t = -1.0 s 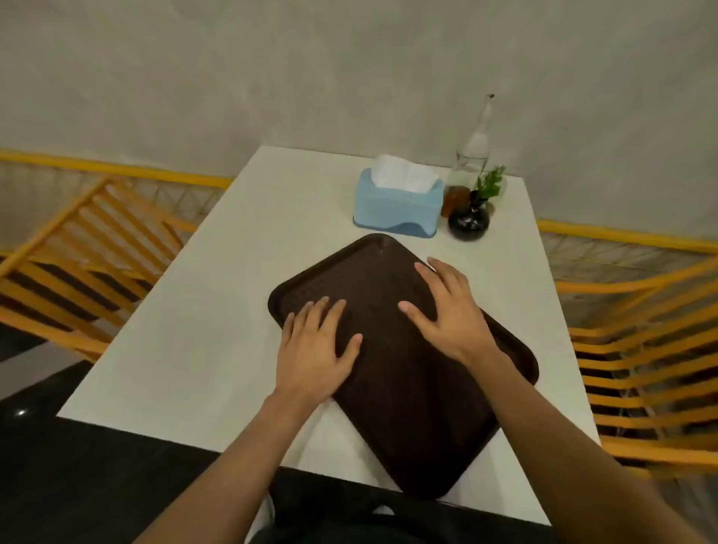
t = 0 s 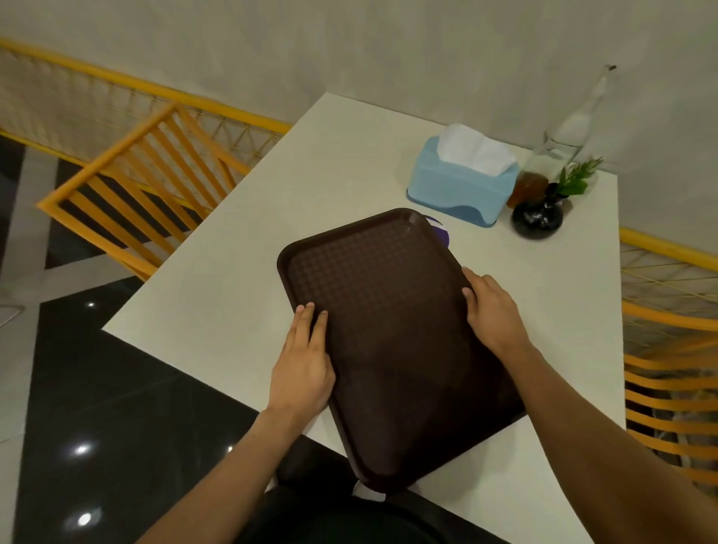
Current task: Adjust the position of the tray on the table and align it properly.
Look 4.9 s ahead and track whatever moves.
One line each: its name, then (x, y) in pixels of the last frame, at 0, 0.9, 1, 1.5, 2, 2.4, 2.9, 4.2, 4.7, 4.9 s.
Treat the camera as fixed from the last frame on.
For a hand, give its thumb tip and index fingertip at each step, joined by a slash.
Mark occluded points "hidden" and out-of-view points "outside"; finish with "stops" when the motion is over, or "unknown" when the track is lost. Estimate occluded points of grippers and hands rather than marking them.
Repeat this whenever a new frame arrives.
dark brown tray: (398, 342) (310, 303) (304, 300) (296, 270) (301, 245) (293, 258) (295, 270) stops
left hand: (317, 346)/(319, 312) (219, 300)/(215, 278) (216, 291)/(215, 271) (219, 241)/(220, 234) (228, 213)/(232, 206) (214, 240)/(219, 214) (206, 247)/(214, 223) (201, 245)/(208, 218) (203, 245)/(210, 219) (201, 232)/(206, 210)
right hand: (467, 289)/(468, 269) (377, 305)/(400, 280) (370, 309)/(394, 287) (354, 285)/(382, 266) (347, 262)/(376, 246) (334, 276)/(369, 262) (321, 296)/(365, 277) (314, 289)/(358, 271) (316, 289)/(359, 271) (320, 285)/(367, 273)

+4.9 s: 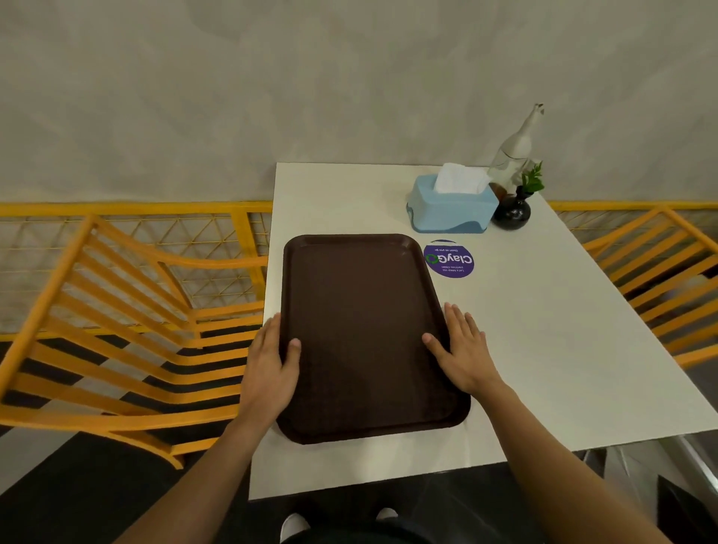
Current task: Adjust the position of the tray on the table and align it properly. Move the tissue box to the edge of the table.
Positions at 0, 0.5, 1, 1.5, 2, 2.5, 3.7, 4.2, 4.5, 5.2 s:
dark brown tray: (362, 333) (350, 300) stops
light blue tissue box: (451, 202) (451, 202) (451, 202) (452, 202) (450, 197) (391, 182) (313, 174) (314, 165) (313, 161) (311, 159)
left hand: (296, 337)/(276, 313) (356, 296)/(352, 274) (454, 219)/(421, 186) (454, 221)/(429, 195) (449, 216)/(421, 191) (383, 201)/(358, 172) (305, 187)/(283, 166) (301, 187)/(279, 159) (298, 182)/(277, 155) (296, 180)/(274, 151)
right hand: (427, 332)/(449, 304) (476, 312)/(492, 297) (488, 213)/(508, 193) (467, 219)/(493, 196) (467, 219)/(489, 195) (409, 204)/(430, 177) (329, 192)/(347, 166) (330, 181)/(346, 158) stops

